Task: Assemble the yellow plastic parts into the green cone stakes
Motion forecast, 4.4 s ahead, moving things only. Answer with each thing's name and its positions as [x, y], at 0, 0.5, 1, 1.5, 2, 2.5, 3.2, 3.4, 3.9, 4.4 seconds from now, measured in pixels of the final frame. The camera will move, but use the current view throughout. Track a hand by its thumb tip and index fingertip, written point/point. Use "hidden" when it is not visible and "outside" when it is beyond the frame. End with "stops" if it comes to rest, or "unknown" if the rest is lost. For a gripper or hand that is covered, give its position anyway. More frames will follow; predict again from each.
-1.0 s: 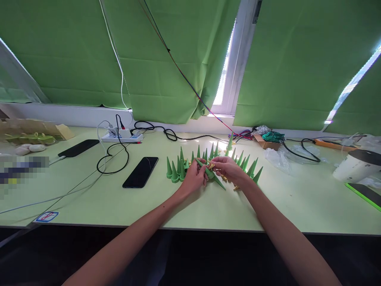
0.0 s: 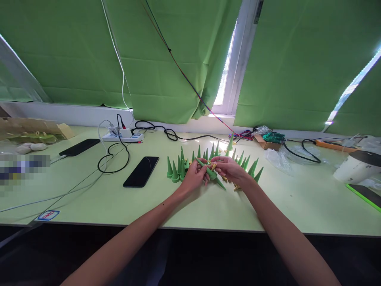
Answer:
green cone stake: [208, 170] [209, 171] [209, 171] [209, 172] [209, 172] [207, 169] [203, 166] stops
right hand: [212, 164]/[212, 162] [213, 164]/[213, 161] [214, 165]/[214, 162] [213, 166]/[214, 162] [214, 166]/[214, 162] [214, 168]/[213, 163] [207, 164]/[212, 170] [208, 165]/[214, 172] [208, 164]/[216, 175] [207, 166]/[213, 175]

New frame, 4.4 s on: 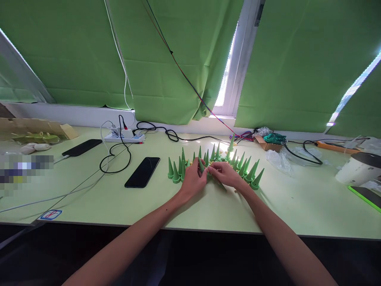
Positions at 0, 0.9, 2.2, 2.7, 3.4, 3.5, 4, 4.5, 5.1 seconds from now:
green cone stake: [202, 168] [207, 169] [209, 162] [211, 161] [210, 168] [210, 168] [209, 166] [210, 165] [209, 161]
small yellow plastic part: [209, 166] [211, 169] [214, 165] [216, 162] [215, 165] [214, 165] [213, 167] hidden hidden
left hand: [208, 169]/[206, 166] [210, 171]/[209, 168] [212, 167]/[208, 170] [210, 164]/[206, 167] [209, 163]/[207, 172] [211, 164]/[208, 172] [213, 170]/[213, 168] [207, 161]/[207, 170] [212, 164]/[211, 172]
right hand: [208, 167]/[214, 176] [210, 163]/[218, 176] [215, 157]/[223, 172] [216, 156]/[219, 169] [212, 161]/[219, 173] [213, 160]/[221, 173] stops

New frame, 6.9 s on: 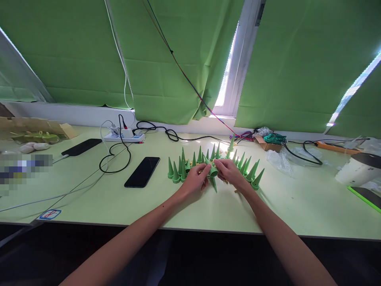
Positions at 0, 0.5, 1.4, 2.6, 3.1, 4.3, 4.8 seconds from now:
green cone stake: [213, 170] [210, 166] [210, 163] [211, 164] stops
left hand: [212, 165]/[210, 175] [214, 172]/[210, 174] [209, 161]/[212, 174] [215, 172]/[213, 170] [213, 171]/[212, 163] [213, 165]/[215, 172] [214, 170]/[213, 164]

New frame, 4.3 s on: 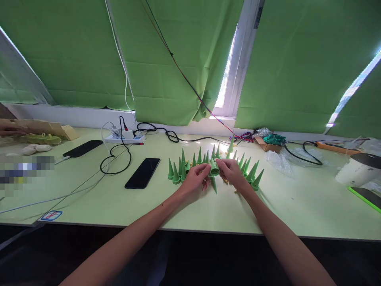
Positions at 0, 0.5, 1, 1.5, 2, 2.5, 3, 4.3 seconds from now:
left hand: [212, 166]/[215, 172] [214, 171]/[213, 165] [209, 163]/[209, 174] [210, 163]/[212, 177] [215, 170]/[211, 167] [213, 169]/[211, 162] [207, 160]/[213, 174] [214, 168]/[210, 174]

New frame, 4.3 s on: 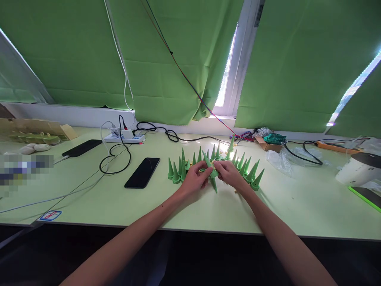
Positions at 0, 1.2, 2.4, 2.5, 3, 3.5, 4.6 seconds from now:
green cone stake: [211, 168] [211, 165] [210, 165] [210, 165] [208, 165] [208, 164] [207, 175]
left hand: [214, 168]/[210, 173] [208, 161]/[211, 178] [214, 170]/[208, 176] [215, 170]/[207, 176] [214, 170]/[208, 176] [213, 168]/[211, 171] [211, 164]/[214, 167]
right hand: [213, 162]/[222, 173] [213, 161]/[219, 172] [213, 158]/[221, 173] [214, 158]/[221, 173] [213, 162]/[218, 174] [213, 161]/[218, 173] [210, 164]/[215, 177]

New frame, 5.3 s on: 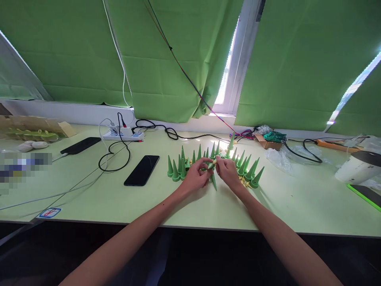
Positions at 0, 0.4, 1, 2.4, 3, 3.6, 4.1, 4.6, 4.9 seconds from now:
green cone stake: [210, 166] [203, 165] [202, 170] [205, 173] stops
left hand: [215, 170]/[214, 164] [209, 168]/[209, 170] [205, 174]/[200, 178] [200, 164]/[202, 164] [198, 170]/[203, 172] [200, 171]/[204, 173] [199, 160]/[200, 161] [199, 174]/[200, 179] [197, 175]/[199, 180]
right hand: [217, 154]/[218, 174] [216, 156]/[217, 170] [217, 164]/[212, 160] [217, 163]/[211, 161] [212, 162]/[208, 162] [210, 163]/[208, 167] stops

